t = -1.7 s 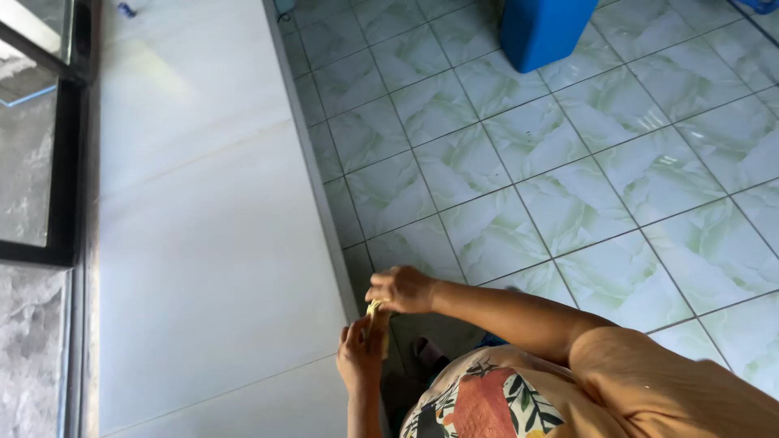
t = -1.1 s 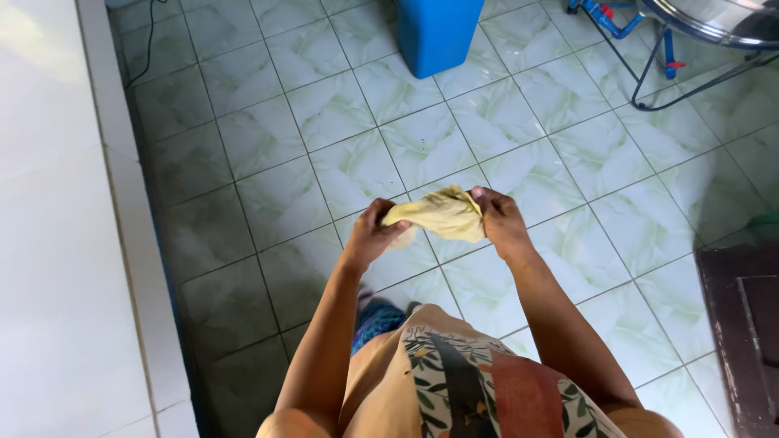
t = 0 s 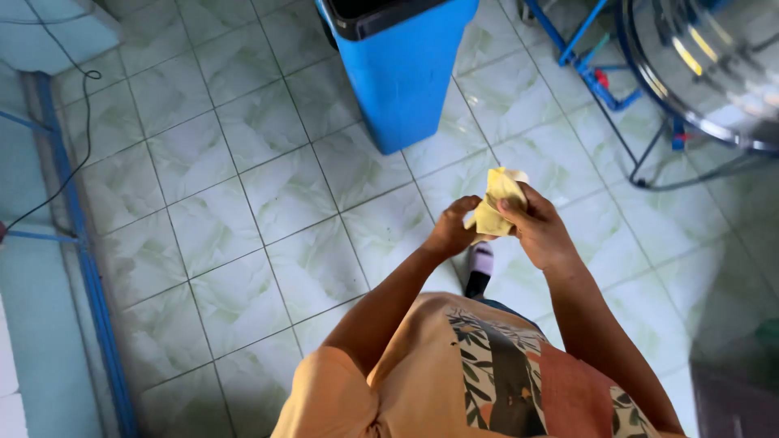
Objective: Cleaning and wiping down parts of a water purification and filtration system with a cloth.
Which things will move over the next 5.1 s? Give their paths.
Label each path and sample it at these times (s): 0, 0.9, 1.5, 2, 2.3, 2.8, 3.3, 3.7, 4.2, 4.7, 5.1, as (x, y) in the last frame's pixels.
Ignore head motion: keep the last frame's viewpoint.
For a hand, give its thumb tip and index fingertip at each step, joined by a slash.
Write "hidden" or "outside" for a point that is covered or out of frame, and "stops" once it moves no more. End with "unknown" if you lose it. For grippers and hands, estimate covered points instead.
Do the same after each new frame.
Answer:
yellow cloth: (498, 202) outside outside outside outside outside outside outside (402, 1) outside outside
left hand: (493, 231)/(488, 205) outside outside outside (469, 3)/outside outside outside outside (411, 19)/(406, 14) outside outside
right hand: (507, 204)/(503, 187) outside outside outside outside outside unknown

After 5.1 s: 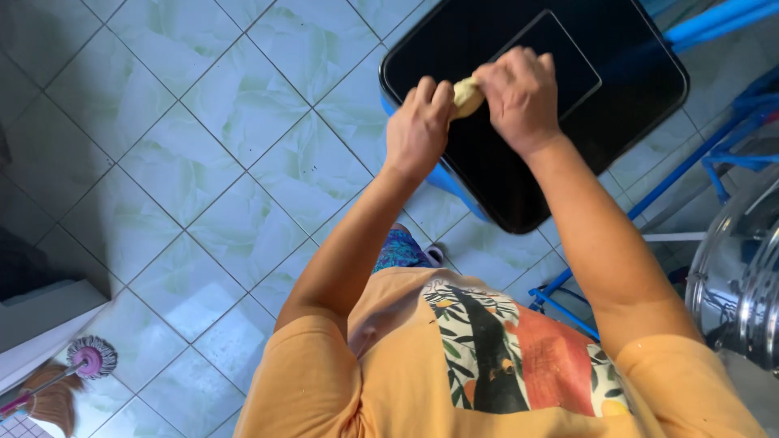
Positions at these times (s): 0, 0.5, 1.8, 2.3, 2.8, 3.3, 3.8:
yellow cloth: (465, 96) outside outside outside outside outside outside
left hand: (455, 105)/(451, 92) outside outside outside outside outside outside
right hand: (485, 78)/(483, 79) outside unknown

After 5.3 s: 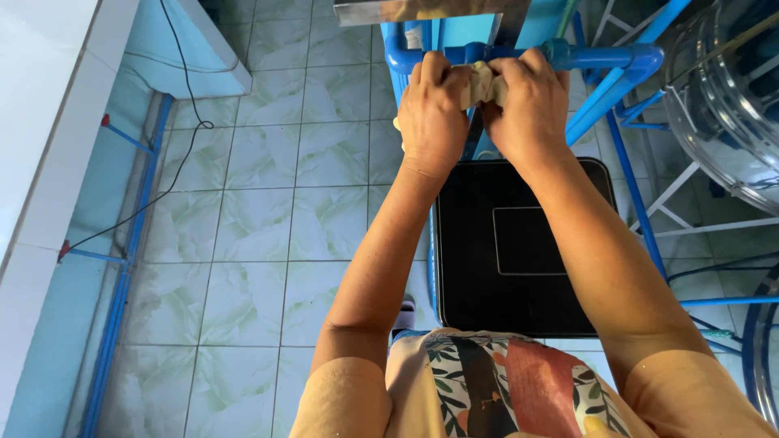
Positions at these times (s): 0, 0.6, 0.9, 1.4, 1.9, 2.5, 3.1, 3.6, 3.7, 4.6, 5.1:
yellow cloth: (481, 85) (477, 116) (477, 87) (446, 103) (446, 89) (549, 57) (618, 55) (667, 99) (666, 89) (727, 73) (638, 84)
left hand: (457, 92)/(467, 68) (453, 139)/(463, 103) (456, 94)/(462, 76) (443, 126)/(436, 97) (446, 109)/(444, 91) (560, 81)/(573, 50) (612, 76)/(630, 47) (621, 134)/(646, 104) (625, 124)/(645, 93) (679, 116)/(702, 89) (632, 107)/(629, 87)
right hand: (487, 99)/(492, 73) (498, 134)/(495, 106) (486, 108)/(491, 88) (463, 120)/(456, 88) (459, 104)/(457, 69) (609, 77)/(592, 53) (643, 72)/(649, 49) (686, 103)/(697, 77) (669, 95)/(687, 70) (708, 86)/(765, 45) (644, 87)/(650, 47)

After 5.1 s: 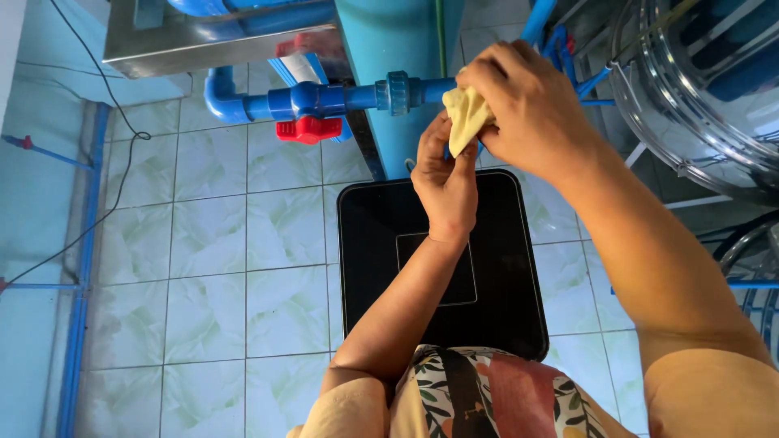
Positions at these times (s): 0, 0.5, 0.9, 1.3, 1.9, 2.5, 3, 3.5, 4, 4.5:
yellow cloth: (469, 116) (472, 115) (456, 140) (402, 150) (365, 162) (236, 100) (226, 103) (187, 93) (100, 37) outside
left hand: (472, 137)/(464, 117) (455, 136)/(455, 117) (446, 159)/(443, 137) (396, 168)/(397, 147) (365, 181)/(372, 165) (225, 130)/(196, 103) (233, 123)/(200, 114) (200, 105)/(198, 87) (129, 78)/(67, 7) (352, 39)/(351, 22)
right hand: (474, 120)/(465, 81) (462, 125)/(471, 108) (458, 154)/(461, 131) (401, 167)/(407, 143) (360, 178)/(356, 155) (238, 112)/(213, 75) (236, 139)/(203, 96) (183, 137)/(138, 86) (136, 50)/(88, 22) (355, 36)/(334, 8)

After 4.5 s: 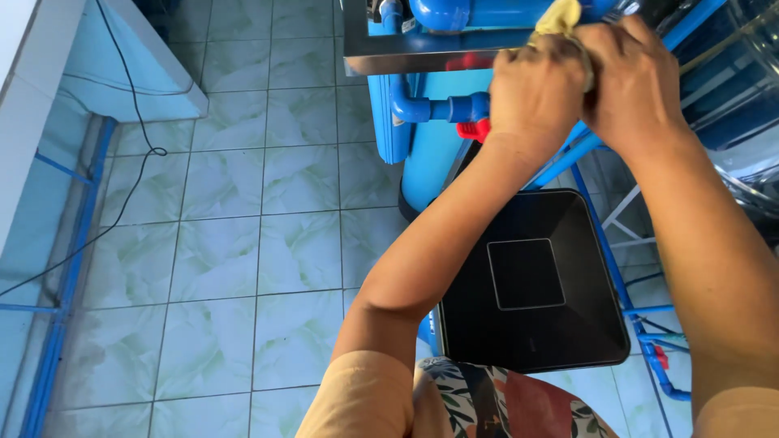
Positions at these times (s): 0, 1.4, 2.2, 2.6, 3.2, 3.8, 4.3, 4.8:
yellow cloth: (561, 33) (558, 59) (309, 67) (239, 102) (321, 23) outside outside outside
left hand: (555, 76)/(556, 63) (540, 62)/(554, 32) (285, 105)/(281, 78) (248, 145)/(220, 85) (332, 59)/(315, 14) outside (313, 56)/(306, 11) outside
right hand: (573, 73)/(581, 51) (577, 81)/(566, 56) (312, 98)/(308, 97) (268, 128)/(244, 109) (343, 53)/(312, 4) outside (324, 44)/(310, 4) outside

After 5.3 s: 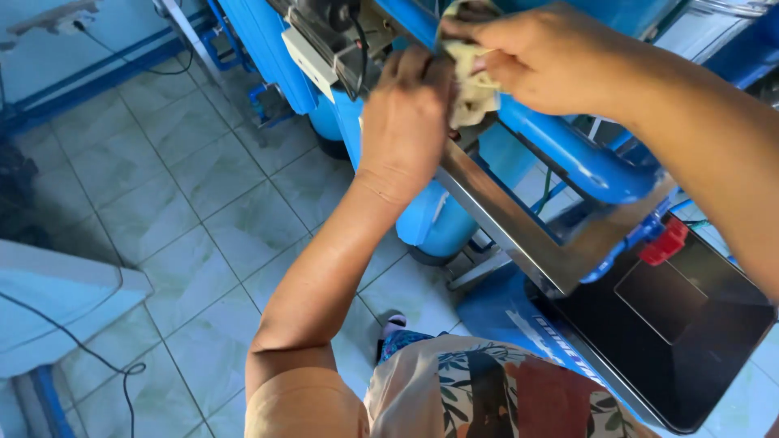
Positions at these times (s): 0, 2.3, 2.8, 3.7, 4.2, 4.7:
yellow cloth: (470, 73) (762, 8) (755, 15) (743, 28) outside (754, 57)
left hand: (446, 87)/(441, 67) (727, 2)/outside unknown
right hand: (488, 65)/(479, 52) outside unknown

